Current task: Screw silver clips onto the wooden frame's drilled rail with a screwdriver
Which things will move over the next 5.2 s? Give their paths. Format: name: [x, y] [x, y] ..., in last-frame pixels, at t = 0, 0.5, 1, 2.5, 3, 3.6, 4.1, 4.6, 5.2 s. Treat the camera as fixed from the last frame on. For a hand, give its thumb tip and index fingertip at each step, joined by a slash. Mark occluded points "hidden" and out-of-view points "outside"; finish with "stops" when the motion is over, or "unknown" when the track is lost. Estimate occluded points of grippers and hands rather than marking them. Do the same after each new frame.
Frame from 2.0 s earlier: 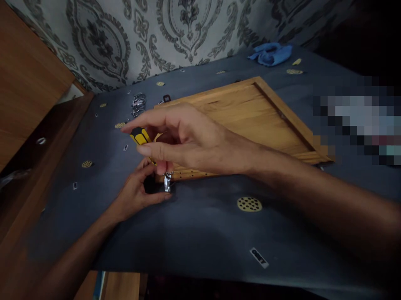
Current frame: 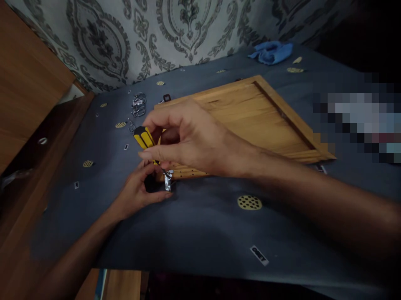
yellow and black screwdriver: [150, 147] [149, 153] [155, 136] [154, 148] [153, 147] [153, 141] [155, 143] [152, 146] [151, 150]
right hand: [140, 152]/[159, 150] [141, 163]/[161, 158] [137, 135]/[166, 131] [142, 158]/[149, 152] [134, 152]/[165, 149] [131, 137]/[167, 137] [135, 142]/[160, 142] [133, 147]/[164, 143] [132, 159]/[162, 154]

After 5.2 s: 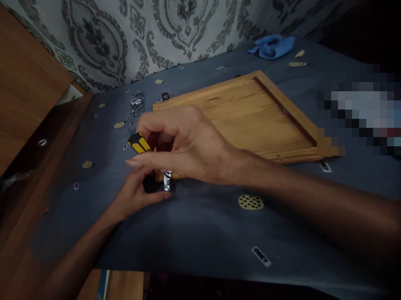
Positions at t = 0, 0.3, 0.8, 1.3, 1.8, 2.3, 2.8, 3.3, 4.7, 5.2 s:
yellow and black screwdriver: [146, 150] [146, 157] [140, 157] [150, 141] [150, 145] [152, 145] [149, 148] [149, 144] [152, 143] [152, 145]
right hand: [127, 159]/[158, 154] [119, 165]/[162, 157] [110, 165]/[155, 160] [125, 140]/[150, 137] [127, 148]/[153, 139] [136, 146]/[158, 141] [138, 153]/[154, 150] [121, 143]/[158, 138] [135, 146]/[141, 138] [135, 151]/[169, 144]

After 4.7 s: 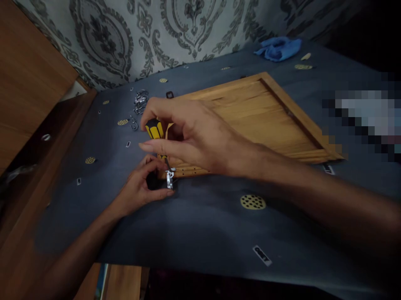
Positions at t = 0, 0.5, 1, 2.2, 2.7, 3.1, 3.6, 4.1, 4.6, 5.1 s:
yellow and black screwdriver: [159, 140] [159, 142] [165, 109] hidden [159, 134] [157, 139] [154, 148] [155, 147] [154, 149] [161, 133]
right hand: [143, 143]/[149, 135] [142, 148]/[177, 141] [130, 116]/[181, 118] unknown

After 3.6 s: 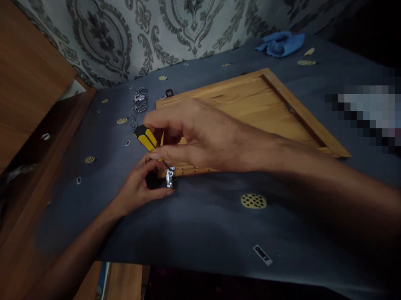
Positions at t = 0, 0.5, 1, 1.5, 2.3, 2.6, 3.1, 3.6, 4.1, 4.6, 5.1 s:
yellow and black screwdriver: [152, 147] [153, 146] [153, 147] [159, 131] [159, 137] [158, 138] [157, 144] [157, 142] [156, 135] [156, 140] [150, 145]
right hand: [153, 149]/[164, 151] [145, 153]/[167, 147] [139, 148]/[166, 148] [137, 130]/[169, 128] [140, 139]/[152, 133] [140, 142]/[159, 137] [148, 151]/[155, 156] [135, 146]/[170, 143] [136, 134]/[163, 137] [140, 142]/[171, 139] [143, 151]/[157, 152]

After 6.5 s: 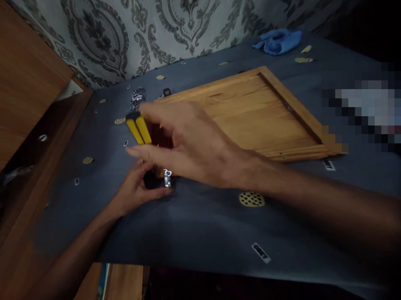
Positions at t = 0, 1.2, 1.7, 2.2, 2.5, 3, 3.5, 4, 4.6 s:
yellow and black screwdriver: [145, 142] [151, 143] [150, 148] [152, 113] [156, 137] [155, 138] [155, 143] [153, 145] [152, 118]
left hand: [174, 187]/[167, 170] [173, 186]/[162, 177] [172, 187]/[165, 171] [174, 187]/[168, 172] [174, 187]/[167, 173] [174, 186]/[166, 174] [173, 187]/[165, 174] [173, 187]/[162, 177] [175, 187]/[167, 173]
right hand: [126, 146]/[156, 143] [141, 147]/[166, 142] [142, 159]/[162, 158] [133, 125]/[154, 125] [147, 138]/[162, 139] [149, 140]/[163, 141] [144, 155]/[150, 149] [146, 157]/[169, 148] [133, 132]/[151, 131]

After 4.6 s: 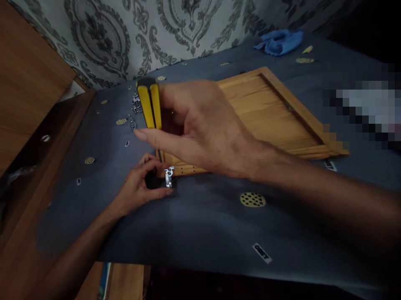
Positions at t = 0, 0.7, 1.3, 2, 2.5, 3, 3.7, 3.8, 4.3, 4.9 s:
yellow and black screwdriver: [154, 119] [152, 145] [155, 155] [148, 149] [154, 133] [154, 139] [153, 140] [154, 137] [154, 143] [145, 141]
right hand: [134, 133]/[152, 132] [146, 154]/[164, 152] [150, 170]/[143, 173] [133, 162]/[160, 157] [137, 141]/[163, 146] [139, 149]/[158, 151] [140, 150]/[146, 148] [135, 141]/[143, 142] [124, 131]/[143, 140] [120, 135]/[131, 134]

